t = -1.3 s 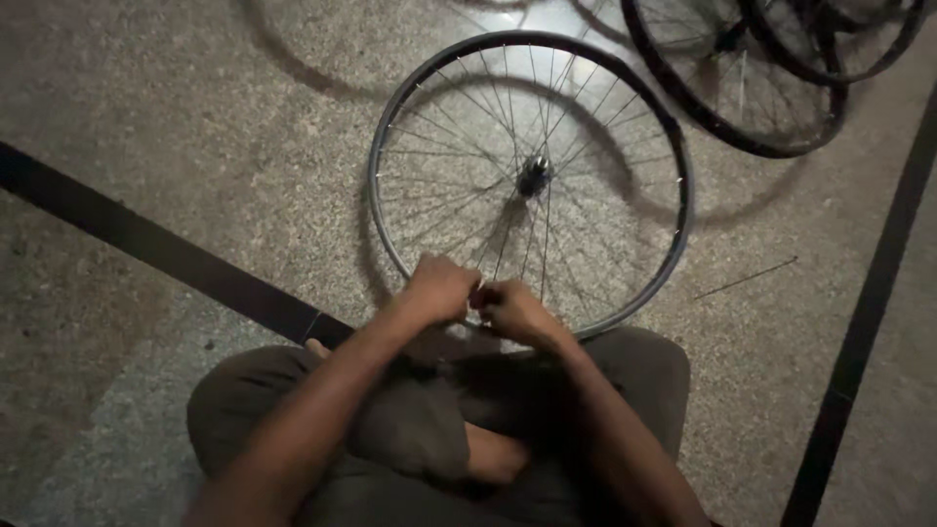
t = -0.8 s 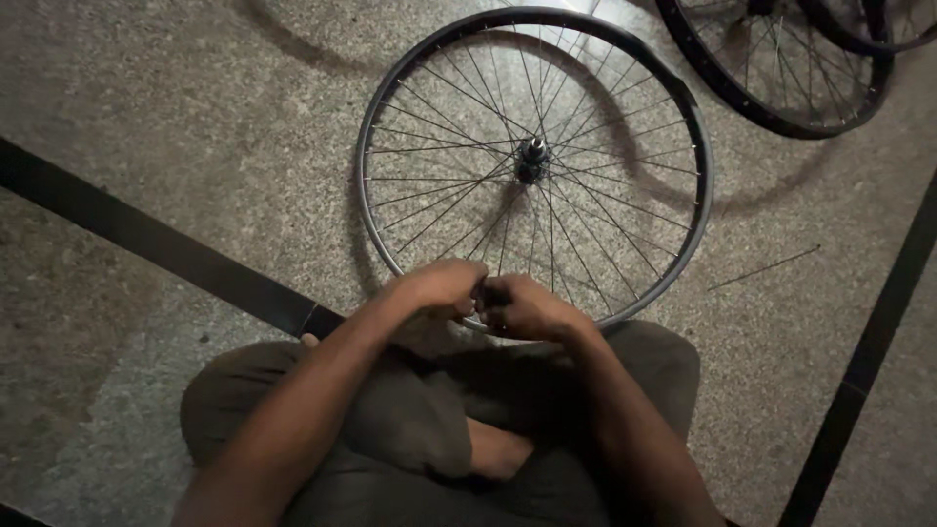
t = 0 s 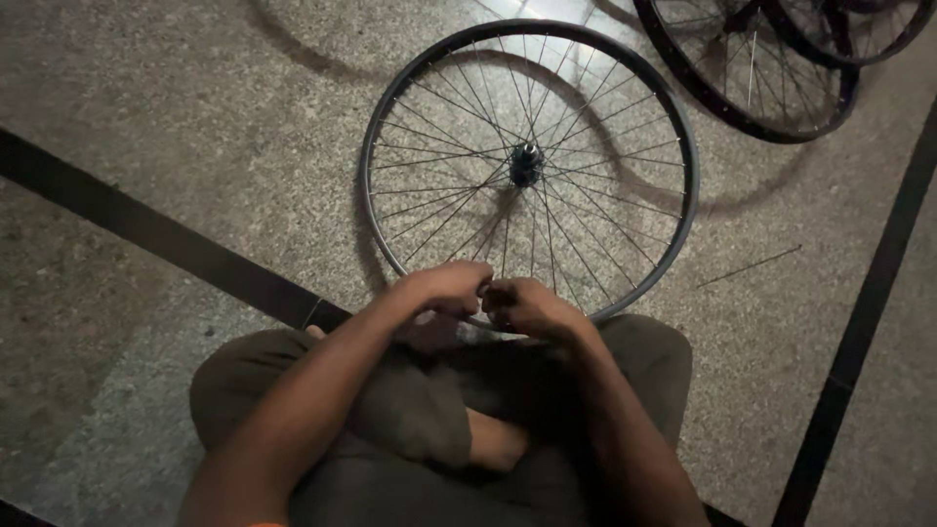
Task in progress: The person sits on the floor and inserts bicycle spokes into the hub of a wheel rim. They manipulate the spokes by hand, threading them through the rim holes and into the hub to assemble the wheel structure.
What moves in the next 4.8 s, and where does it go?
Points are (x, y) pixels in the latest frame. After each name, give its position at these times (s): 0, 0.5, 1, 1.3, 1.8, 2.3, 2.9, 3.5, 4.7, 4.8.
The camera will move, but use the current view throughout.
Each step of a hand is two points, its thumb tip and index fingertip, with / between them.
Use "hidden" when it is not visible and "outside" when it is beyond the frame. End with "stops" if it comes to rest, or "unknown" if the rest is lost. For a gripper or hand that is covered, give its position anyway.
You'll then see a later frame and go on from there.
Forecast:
spoked bicycle wheel with silver and black rim: (527, 167) (524, 167) (521, 169) (519, 167) (516, 167) (515, 165) (515, 165) (506, 166) stops
left hand: (470, 308)/(478, 290) (472, 303)/(474, 284) (468, 292)/(474, 281) (462, 289)/(473, 277) (471, 291)/(466, 275) (467, 291)/(466, 277) (458, 296)/(470, 287) (483, 312)/(484, 307) (521, 323)/(508, 327) (517, 328)/(511, 328)
right hand: (497, 317)/(489, 306) (488, 307)/(489, 298) (494, 304)/(485, 299) (496, 292)/(485, 287) (482, 307)/(479, 299) (479, 306)/(476, 300) (493, 309)/(476, 291) (503, 301)/(494, 295) (515, 265)/(518, 252) (516, 258)/(520, 247)

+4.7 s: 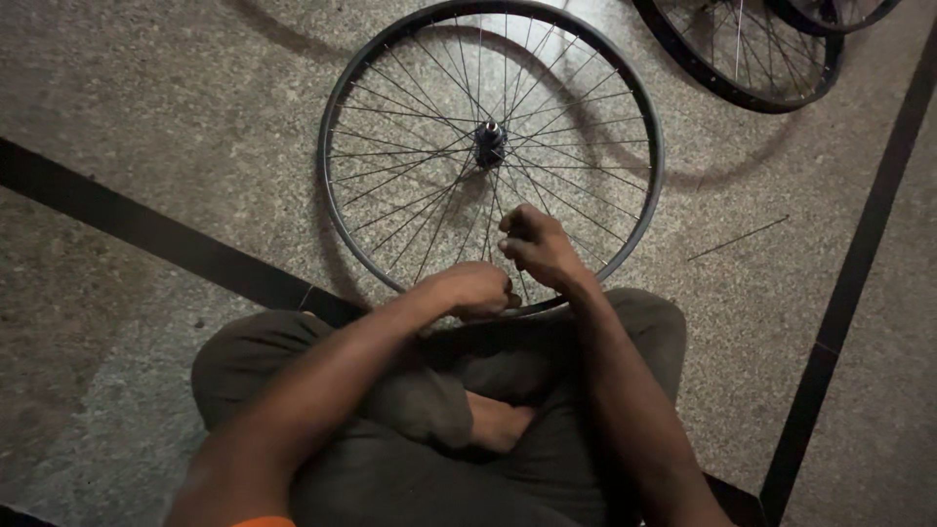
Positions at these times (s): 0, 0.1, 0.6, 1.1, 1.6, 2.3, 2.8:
spoked bicycle wheel with silver and black rim: (490, 146) (490, 145) (486, 136) (448, 162) (442, 147) (434, 148) (444, 136)
left hand: (511, 304)/(498, 307) (507, 309)/(501, 309) (480, 285)/(482, 279) (515, 308)/(511, 307) (499, 296)/(493, 295) (502, 295)/(491, 295) (478, 290)/(489, 272)
right hand: (502, 244)/(505, 231) (504, 238)/(507, 226) (502, 222)/(503, 212) (500, 245)/(503, 221) (494, 230)/(494, 211) (494, 229)/(489, 210) (515, 212)/(511, 203)

